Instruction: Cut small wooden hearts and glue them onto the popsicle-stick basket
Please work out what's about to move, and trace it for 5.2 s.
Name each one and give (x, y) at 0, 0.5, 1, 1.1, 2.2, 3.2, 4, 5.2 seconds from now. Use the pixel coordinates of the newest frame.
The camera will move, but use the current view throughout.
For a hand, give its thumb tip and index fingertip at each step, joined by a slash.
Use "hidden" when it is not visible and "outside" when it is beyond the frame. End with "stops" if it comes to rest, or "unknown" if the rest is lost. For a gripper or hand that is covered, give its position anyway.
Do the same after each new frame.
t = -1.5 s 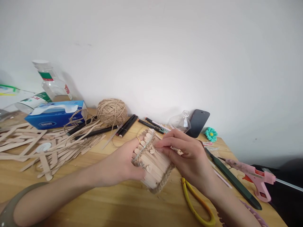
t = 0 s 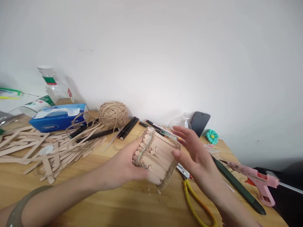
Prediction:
popsicle-stick basket: (157, 158) (154, 159) (149, 165) (149, 165) (145, 169) (148, 164) (153, 162) (215, 181)
left hand: (156, 175)/(161, 142) (153, 160)/(157, 155) (150, 162)/(151, 159) (149, 163)/(150, 160) (143, 169)/(150, 159) (148, 176)/(164, 156) (149, 176)/(159, 153) (213, 208)/(216, 178)
right hand: (171, 148)/(172, 129) (158, 166)/(163, 135) (154, 175)/(155, 140) (155, 174)/(154, 140) (159, 162)/(154, 163) (155, 159)/(153, 167) unknown

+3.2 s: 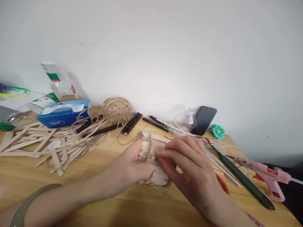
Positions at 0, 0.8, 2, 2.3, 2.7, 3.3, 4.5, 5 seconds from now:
popsicle-stick basket: (154, 158) (159, 156) (224, 176) (232, 185) (236, 187) (235, 186) (191, 158) (178, 144)
pink hot glue gun: (268, 175) (268, 175) outside hidden outside outside hidden (268, 173)
left hand: (155, 169)/(170, 150) (155, 170)/(165, 148) (222, 203)/(225, 173) (235, 216)/(237, 181) (238, 223)/(247, 190) (241, 221)/(245, 186) (195, 175)/(186, 151) (179, 157)/(175, 138)

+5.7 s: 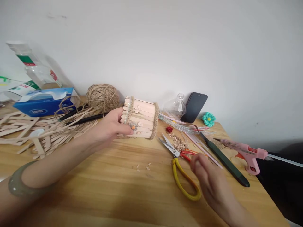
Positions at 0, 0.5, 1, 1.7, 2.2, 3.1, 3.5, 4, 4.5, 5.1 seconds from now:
popsicle-stick basket: (141, 118) (135, 119) (134, 118) (134, 117) (136, 120) (136, 122) (135, 119) (129, 111) (127, 109) (127, 109)
left hand: (136, 132)/(142, 114) (130, 132)/(139, 117) (128, 132)/(139, 118) (129, 131)/(140, 116) (128, 134)/(140, 119) (131, 136)/(141, 121) (129, 133)/(139, 119) (124, 126)/(131, 111) (123, 123)/(131, 106) (118, 123)/(129, 104)
right hand: (193, 160)/(194, 172) (156, 168)/(150, 171) (158, 163)/(153, 168) (141, 163)/(138, 166) (153, 152)/(151, 154) (152, 159)/(145, 161) (158, 157)/(153, 160) (154, 162)/(152, 167) (171, 147)/(167, 149) (167, 157)/(162, 158)

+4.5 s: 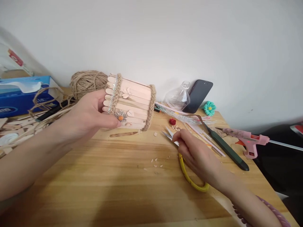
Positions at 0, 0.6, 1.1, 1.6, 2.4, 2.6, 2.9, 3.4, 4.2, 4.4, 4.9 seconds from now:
popsicle-stick basket: (130, 103) (129, 103) (131, 105) (133, 108) (145, 127) (147, 131) (146, 131) (138, 113) (140, 116) stops
small wooden heart piece: hidden hidden hidden hidden (166, 128) (156, 123) (152, 119) hidden hidden hidden hidden
small wooden heart piece: hidden hidden hidden hidden hidden hidden hidden hidden (162, 154) (162, 151) (162, 143)
left hand: (126, 122)/(136, 99) (119, 121)/(132, 96) (123, 122)/(133, 101) (128, 126)/(137, 106) (138, 150)/(150, 129) (138, 154)/(152, 132) (136, 155)/(152, 132) (133, 133)/(143, 110) (134, 134)/(145, 113) stops
right hand: (181, 143)/(177, 146) (178, 154)/(173, 156) (166, 157)/(162, 162) (162, 157)/(162, 164) (171, 128)/(168, 133) (165, 121)/(161, 128) (159, 116)/(158, 124) (169, 145)/(167, 150) (169, 153)/(165, 156) (163, 157)/(161, 162) (161, 164)/(159, 170)

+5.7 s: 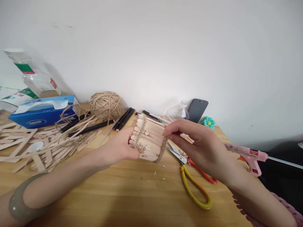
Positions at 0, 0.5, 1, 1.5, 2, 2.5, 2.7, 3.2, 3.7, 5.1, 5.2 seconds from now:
popsicle-stick basket: (149, 138) (149, 140) (149, 140) (149, 141) (150, 143) (151, 144) (151, 144) (151, 145) (153, 147) (155, 149) (156, 149)
small wooden heart piece: (163, 134) (152, 132) (151, 131) (152, 132) (155, 134) (155, 135) (155, 135) (155, 136) (156, 138) hidden hidden
left hand: (143, 156)/(153, 139) (142, 158)/(150, 140) (141, 159)/(148, 142) (142, 160)/(153, 139) (144, 165)/(157, 143) (144, 167)/(158, 145) (145, 167)/(159, 144) (143, 167)/(157, 147) (145, 170)/(150, 153) (145, 176)/(153, 155) (145, 175)/(153, 155)
right hand: (169, 134)/(165, 139) (161, 131)/(157, 137) (158, 130)/(155, 136) (168, 133)/(160, 134) (167, 141)/(158, 136) (166, 138)/(158, 134) (165, 138)/(158, 137) (166, 139)/(160, 140) (178, 130)/(169, 124) (163, 141)/(158, 125) (164, 141)/(158, 125)

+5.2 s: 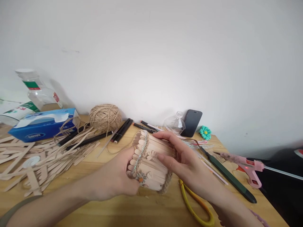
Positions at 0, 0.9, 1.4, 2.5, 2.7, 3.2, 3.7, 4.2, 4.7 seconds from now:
popsicle-stick basket: (152, 161) (152, 162) (152, 162) (151, 152) (150, 152) (150, 150) (149, 150) (145, 144) (152, 154)
left hand: (142, 190)/(150, 168) (140, 190)/(146, 171) (138, 191)/(150, 170) (148, 176)/(152, 147) (146, 177)/(152, 150) (149, 175)/(153, 145) (145, 176)/(154, 145) (143, 165)/(146, 136) (151, 179)/(153, 148)
right hand: (159, 154)/(154, 138) (158, 155)/(154, 138) (160, 156)/(154, 139) (157, 149)/(154, 149) (156, 150)/(153, 148) (179, 148)/(179, 150) (156, 150)/(153, 151) (196, 160)/(205, 168) (200, 168)/(191, 161)

